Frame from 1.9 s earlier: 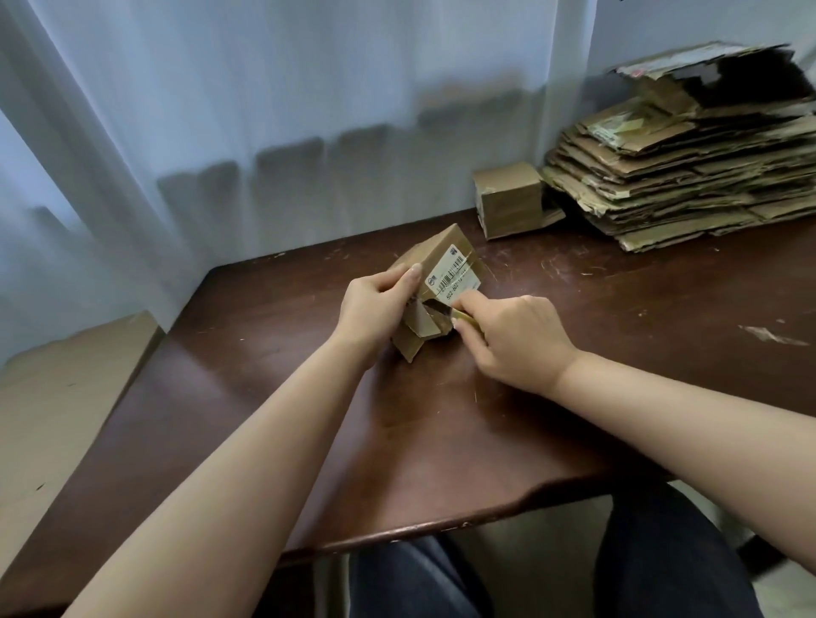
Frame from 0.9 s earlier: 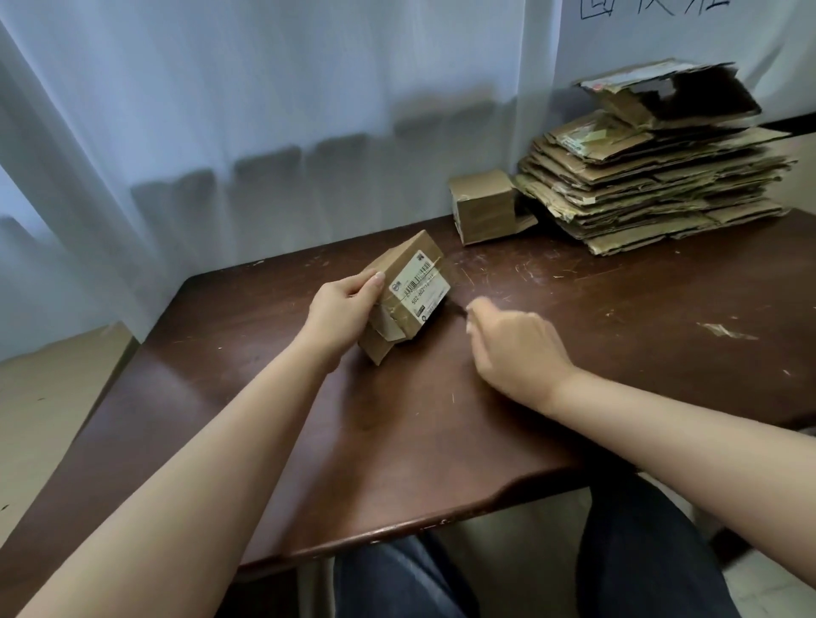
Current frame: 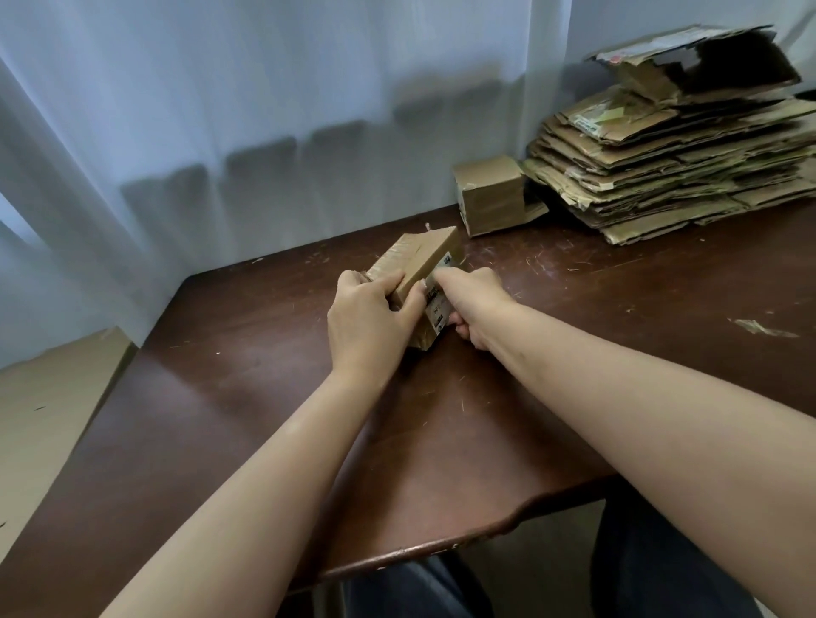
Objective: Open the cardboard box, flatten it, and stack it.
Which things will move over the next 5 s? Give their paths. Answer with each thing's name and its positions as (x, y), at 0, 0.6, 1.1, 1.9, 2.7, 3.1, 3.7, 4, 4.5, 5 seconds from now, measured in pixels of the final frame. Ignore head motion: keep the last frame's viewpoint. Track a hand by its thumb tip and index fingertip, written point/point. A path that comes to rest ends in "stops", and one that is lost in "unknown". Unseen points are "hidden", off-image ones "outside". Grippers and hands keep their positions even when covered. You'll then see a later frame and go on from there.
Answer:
small cardboard box with white barcode label: (421, 270) (426, 262) (432, 253) (426, 285) (445, 281) (457, 287) (447, 308) (450, 309) (446, 309) (452, 300)
yellow utility knife: (486, 280) (489, 275) (460, 289) (473, 281) (514, 270) (540, 266) (520, 282) (522, 281) (491, 307) (518, 264)
left hand: (418, 282)/(404, 269) (420, 272)/(396, 252) (425, 271)/(402, 243) (403, 259)/(390, 247) (424, 273)/(406, 226) (392, 322)/(415, 239) (429, 330)/(441, 309) (423, 328)/(411, 291) (444, 322)/(433, 286) (412, 306)/(391, 267)
right hand: (436, 279)/(438, 290) (457, 286)/(457, 287) (444, 307)/(440, 309) (444, 288)/(447, 298) (489, 279)/(495, 284) (505, 281)/(513, 282) (486, 300)/(510, 277) (484, 302)/(522, 262) (471, 299)/(471, 284) (506, 278)/(516, 262)

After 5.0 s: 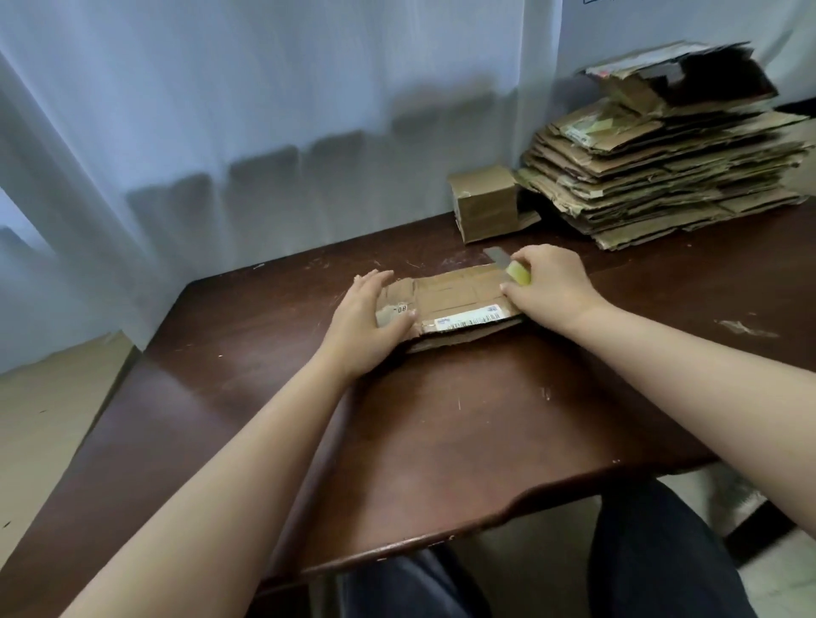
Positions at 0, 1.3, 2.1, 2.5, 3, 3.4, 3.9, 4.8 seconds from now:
small cardboard box with white barcode label: (449, 303) (569, 78) (632, 113) (628, 125) (631, 78) (660, 56) (665, 49) (646, 65)
small taped cardboard box with blue-marked label: (486, 203) (486, 203) (486, 203) (486, 203) (486, 203) (495, 205) (473, 222) (444, 279)
yellow utility knife: (513, 269) (690, 38) (701, 93) (673, 122) (696, 54) (637, 90) (640, 95) (502, 206)
left hand: (411, 309)/(389, 271) (536, 106)/(485, 98) (600, 135)/(576, 119) (616, 141)/(616, 125) (594, 94)/(585, 80) (525, 199)/(507, 164) (505, 232)/(497, 188) (446, 273)/(454, 255)
right hand: (501, 282)/(510, 267) (647, 53)/(679, 23) (668, 94)/(694, 80) (674, 114)/(659, 106) (697, 43)/(681, 45) (638, 79)/(622, 59) (640, 82)/(625, 63) (470, 207)/(486, 230)

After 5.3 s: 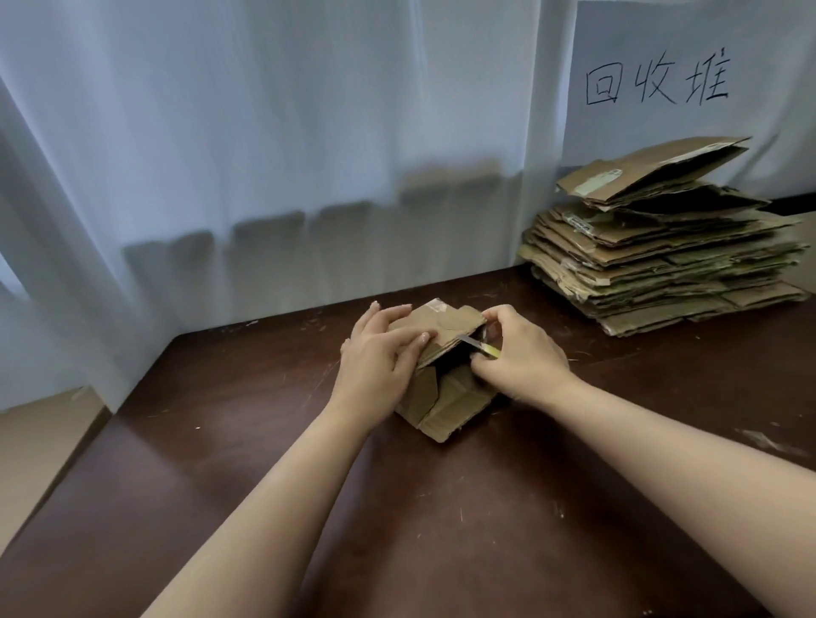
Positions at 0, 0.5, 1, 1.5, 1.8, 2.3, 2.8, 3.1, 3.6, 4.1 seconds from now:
small taped cardboard box with blue-marked label: (444, 367) (454, 366) (436, 384) (406, 367) (424, 369) (416, 364) (421, 367) stops
yellow utility knife: (485, 347) (511, 341) (520, 313) (490, 346) (485, 351) (491, 358) (483, 353) (481, 357) (449, 390) (473, 399)
left hand: (421, 335)/(436, 327) (432, 365)/(426, 328) (358, 389)/(438, 349) (448, 334)/(415, 331) (428, 367)/(421, 338) (427, 349)/(427, 315) (444, 347)/(434, 313) (444, 345)/(436, 315) (444, 344)/(434, 316) (445, 355)/(436, 319)
right hand: (468, 354)/(478, 318) (504, 351)/(488, 337) (487, 310)/(490, 310) (466, 356)/(467, 380) (485, 353)/(487, 368) (497, 356)/(488, 357) (489, 353)/(483, 355) (488, 360)/(481, 358) (440, 387)/(439, 395) (476, 396)/(470, 408)

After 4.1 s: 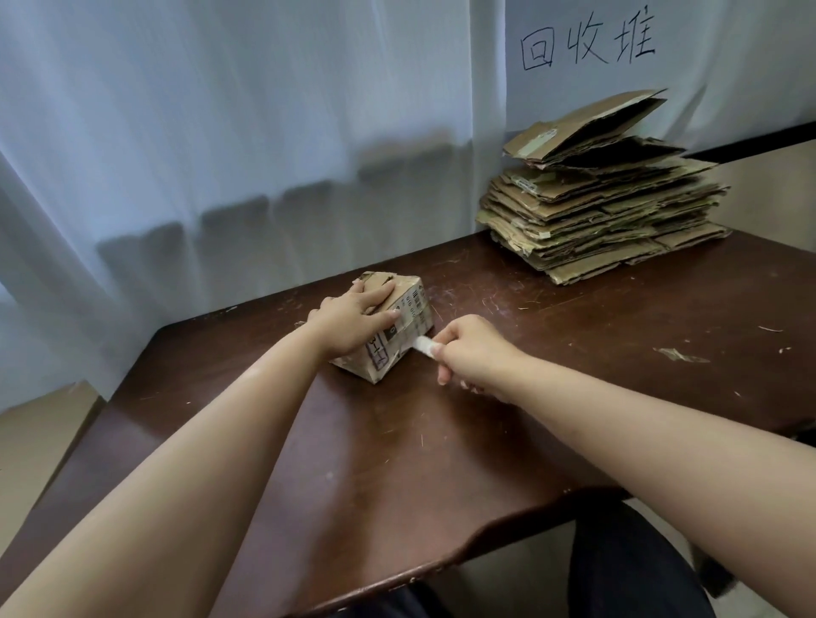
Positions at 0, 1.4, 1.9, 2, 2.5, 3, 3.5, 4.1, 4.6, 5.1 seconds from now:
small taped cardboard box with blue-marked label: (383, 325) (377, 329) (372, 319) (377, 316) (388, 315) (397, 312) (396, 314) (382, 310) (400, 319) (377, 312)
yellow utility knife: (430, 347) (448, 321) (449, 323) (443, 331) (442, 317) (451, 306) (445, 304) (455, 300) (463, 298) (420, 313)
left hand: (404, 313)/(396, 282) (385, 312)/(393, 298) (399, 283)/(387, 274) (405, 273)/(390, 276) (412, 254)/(381, 274) (414, 246)/(390, 263) (411, 247)/(389, 265) (392, 244)/(366, 272) (400, 316)/(421, 292) (374, 348)/(357, 307)
right hand: (432, 343)/(428, 355) (461, 318)/(443, 307) (450, 322)/(447, 317) (443, 331)/(441, 328) (445, 324)/(451, 323) (456, 312)/(462, 307) (460, 338)/(460, 313) (478, 332)/(478, 306) (456, 295)/(459, 294) (404, 329)/(399, 293)

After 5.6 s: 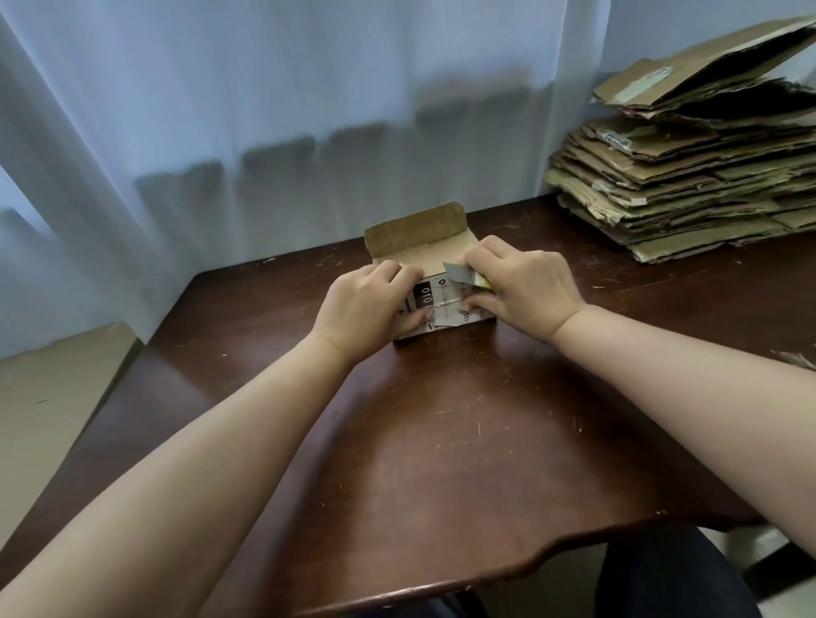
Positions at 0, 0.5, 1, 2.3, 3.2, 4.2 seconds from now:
small taped cardboard box with blue-marked label: (430, 276) (439, 267) (438, 262) (463, 283) (484, 311) (484, 309)
yellow utility knife: (473, 278) (482, 248) (456, 224) (495, 248) (551, 326) (618, 323)
left hand: (417, 315)/(406, 282) (434, 292)/(410, 237) (421, 304)/(395, 202) (437, 247)/(421, 246) (472, 279)/(443, 307) (467, 288)/(466, 300)
right hand: (464, 308)/(475, 273) (461, 282)/(469, 235) (433, 254)/(439, 202) (498, 254)/(488, 232) (529, 329)/(526, 314) (579, 335)/(600, 304)

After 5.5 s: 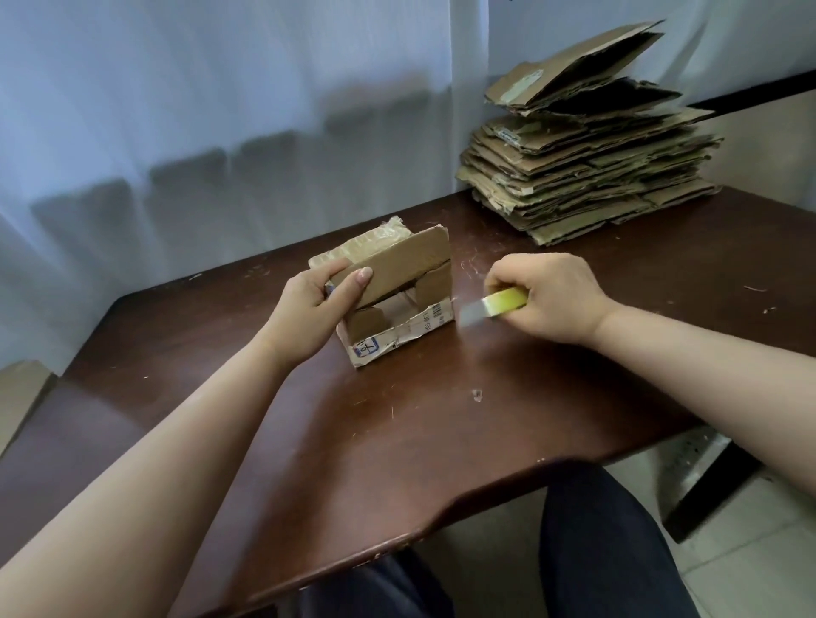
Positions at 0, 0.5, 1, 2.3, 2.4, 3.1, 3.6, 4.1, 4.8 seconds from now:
small taped cardboard box with blue-marked label: (389, 291) (390, 290) (358, 288) (375, 280) (369, 280) (366, 278) (373, 279) (371, 278) (379, 278)
yellow utility knife: (497, 303) (468, 354) (466, 283) (455, 315) (449, 314) (456, 242) (460, 269) (489, 234) (449, 243)
left hand: (365, 272)/(365, 291) (371, 281)/(376, 280) (380, 256)/(361, 247) (414, 232)/(374, 246) (406, 235)/(368, 250) (401, 238)/(363, 252) (396, 241)/(361, 259) (359, 278)/(346, 300) (359, 285)/(339, 253)
right hand: (486, 303)/(486, 297) (452, 351)/(442, 345) (457, 293)/(464, 288) (456, 316)/(452, 309) (459, 316)/(454, 313) (415, 251)/(469, 245) (444, 280)/(474, 260) (466, 236)/(458, 250) (428, 263)/(429, 259)

